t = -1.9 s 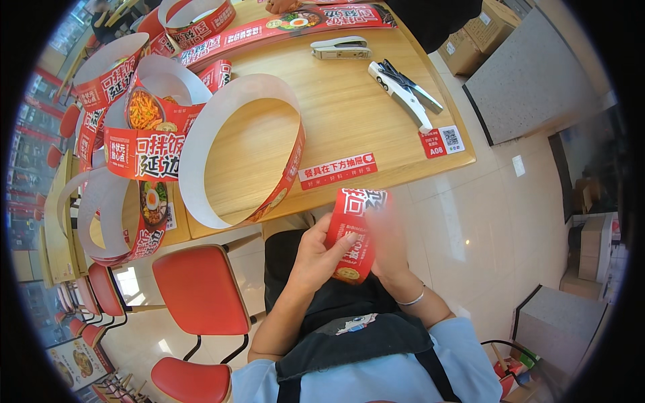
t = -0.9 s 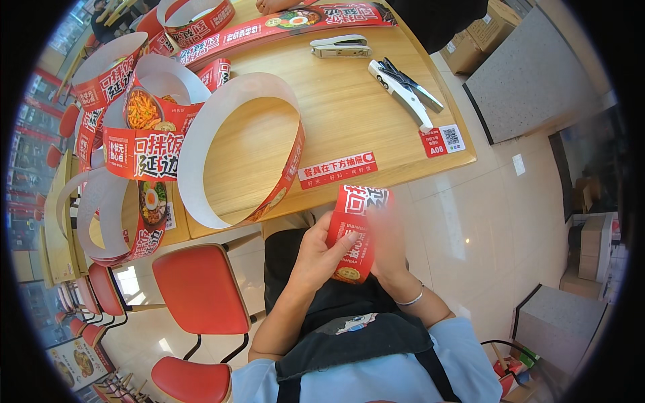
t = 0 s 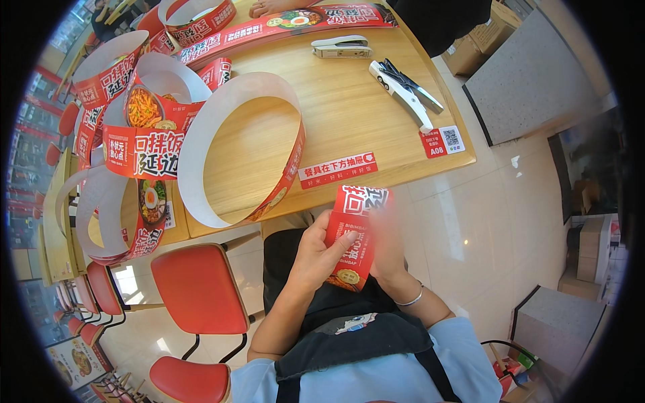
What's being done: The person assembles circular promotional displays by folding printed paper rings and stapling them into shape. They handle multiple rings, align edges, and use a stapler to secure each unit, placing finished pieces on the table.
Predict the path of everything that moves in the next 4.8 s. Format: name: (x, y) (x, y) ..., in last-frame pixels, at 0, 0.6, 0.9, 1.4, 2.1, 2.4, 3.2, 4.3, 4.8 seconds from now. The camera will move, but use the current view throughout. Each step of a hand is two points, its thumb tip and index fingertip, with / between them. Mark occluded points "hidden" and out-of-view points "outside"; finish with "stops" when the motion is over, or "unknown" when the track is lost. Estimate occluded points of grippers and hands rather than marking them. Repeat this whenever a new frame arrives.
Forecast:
red printed paper ring: (358, 237) (358, 234) (357, 229) (339, 239) stops
white plier stapler: (405, 92) (405, 92) (405, 92) (429, 190) (385, 253) (384, 255) (376, 255) (366, 257) (365, 258)
left hand: (357, 233)/(352, 212) (350, 224)/(352, 213) (343, 221)/(346, 210) (325, 223)/(327, 212) (327, 237)/(326, 233) (326, 235)/(323, 232) (330, 235)/(329, 231) stops
right hand: (375, 208)/(362, 201) (361, 214)/(356, 209) (410, 107)/(427, 86) (424, 226)/(419, 197) (406, 264)/(395, 233) (405, 264)/(393, 234) (392, 264)/(384, 233) (380, 264)/(378, 235) (381, 263)/(378, 234)

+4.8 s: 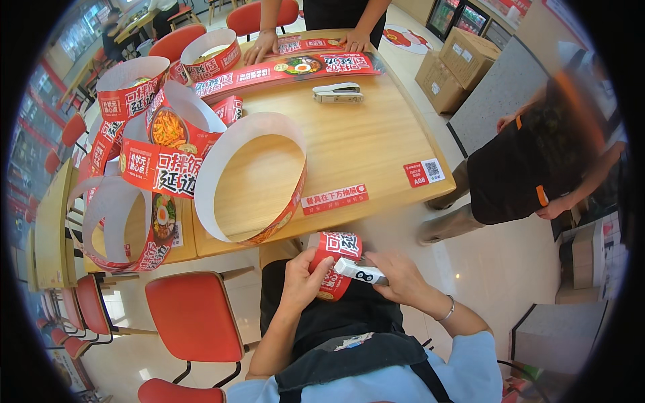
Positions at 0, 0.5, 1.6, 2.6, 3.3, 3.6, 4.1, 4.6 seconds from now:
red printed paper ring: (335, 264) (336, 263) (333, 264) (347, 252) (151, 15) (81, 84) (107, 101) (118, 95)
white plier stapler: (361, 272) (361, 270) (358, 268) (391, 264) (367, 135) (370, 138) stops
left hand: (330, 259)/(330, 254) (331, 259)/(329, 255) (329, 256)/(326, 252) (348, 234)/(347, 227) outside (83, 115)/(88, 101) (107, 194)/(102, 166) (167, 216)/(162, 192)
right hand: (374, 283)/(370, 255) (371, 280)/(371, 259) (363, 278)/(367, 261) (401, 276)/(404, 253) (378, 157)/(383, 131) (383, 160)/(387, 134) (358, 133)/(361, 132) (392, 147)/(397, 144)

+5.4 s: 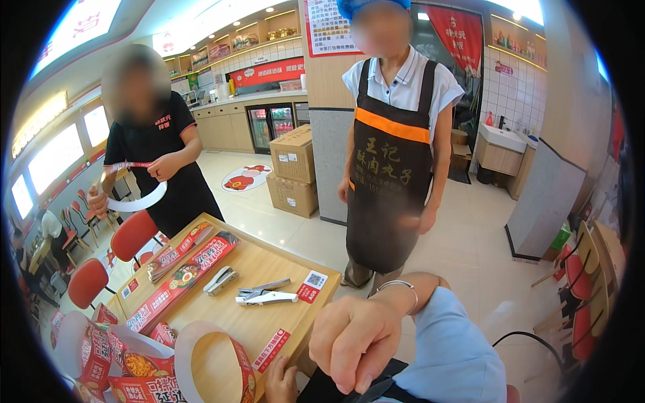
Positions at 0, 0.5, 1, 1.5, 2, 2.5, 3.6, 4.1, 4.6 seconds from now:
red printed paper ring: (182, 279) (182, 279) (182, 279) (182, 279) (185, 279) (179, 258) (341, 356) (338, 360) (345, 360)
left hand: (297, 373)/(298, 366) (293, 369)/(289, 361) (288, 367)/(287, 363) (289, 368)/(287, 363) (294, 371)/(291, 366) (291, 359)/(279, 346) (196, 377)/(195, 358) (297, 374)/(295, 373) (334, 374)/(327, 365)
right hand: (365, 393)/(348, 392) outside/(326, 402) (229, 263)/(237, 268) (205, 282)/(197, 271) (206, 273)/(209, 272) (214, 250)/(207, 244) (401, 272)/(387, 267) (354, 341)/(343, 336) (334, 326)/(325, 321)

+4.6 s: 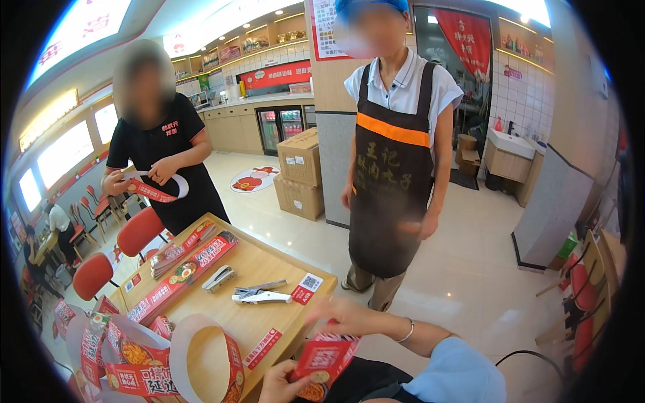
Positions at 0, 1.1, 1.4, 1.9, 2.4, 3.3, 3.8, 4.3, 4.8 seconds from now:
red printed paper ring: (324, 363) (302, 333) (295, 329) (276, 331) (263, 321) (260, 325) (271, 328) (286, 329) (295, 329)
left hand: (318, 376)/(312, 366) (314, 357)/(310, 355) (300, 344)/(290, 335) (266, 335)/(273, 323) (258, 325)/(266, 311) (279, 327)/(271, 312) (285, 328)/(278, 313) (291, 332)/(284, 318) (292, 339)/(290, 329)
right hand: (320, 329)/(311, 323) (328, 317)/(321, 310) (316, 324)/(310, 316) (304, 334)/(299, 329) (305, 324)/(302, 320) (301, 321)/(301, 321) (301, 320)/(300, 315) (307, 322)/(305, 319) (300, 329)/(309, 328)

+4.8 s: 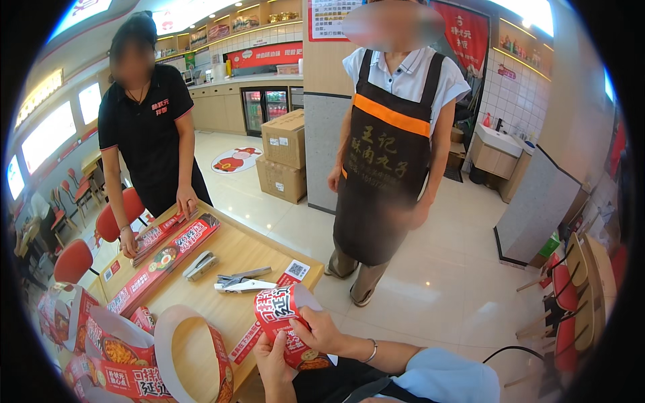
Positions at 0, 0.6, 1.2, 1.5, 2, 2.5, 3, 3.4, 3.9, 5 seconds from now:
red printed paper ring: (290, 325) (276, 357) (279, 351) (283, 350) (285, 350) (289, 347) (290, 354) (291, 353) (289, 354) (308, 312)
white plier stapler: (243, 281) (238, 282) (328, 277) (335, 328) (325, 335) (321, 338) (318, 341) (316, 340) (314, 341) (310, 330)
left hand: (283, 333)/(279, 321) (250, 360)/(248, 354) (258, 352)/(258, 345) (267, 345)/(266, 339) (272, 349)/(270, 344) (278, 349)/(276, 347) (284, 350)/(282, 344) (285, 351)/(282, 343) (282, 350)/(278, 346) (313, 320)/(305, 310)
right hand: (291, 322)/(300, 320) (253, 293)/(253, 272) (313, 304)/(303, 285) (342, 334)/(325, 314) (340, 336)/(321, 317) (337, 337)/(317, 319) (328, 343)/(318, 326) (326, 342)/(317, 326) (324, 341)/(315, 326) (328, 332)/(328, 316)

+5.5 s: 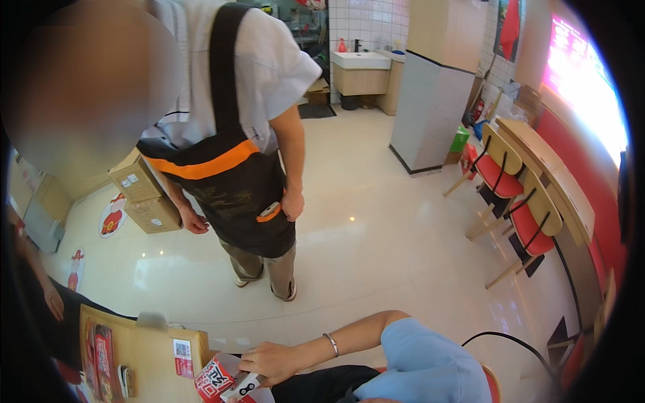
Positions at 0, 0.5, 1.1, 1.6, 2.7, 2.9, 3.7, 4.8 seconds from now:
red printed paper ring: (222, 380) outside outside outside hidden hidden hidden hidden
white plier stapler: (243, 387) (243, 396) outside outside (173, 371) (165, 363) (174, 363) (174, 363)
left hand: (231, 391)/(221, 382) outside/(217, 402) outside outside unknown
right hand: (261, 385)/(245, 369) (253, 401)/(241, 381) outside/(223, 402) outside (168, 371)/(149, 363) (164, 374)/(147, 368) (123, 366)/(114, 360) (119, 371)/(113, 371)

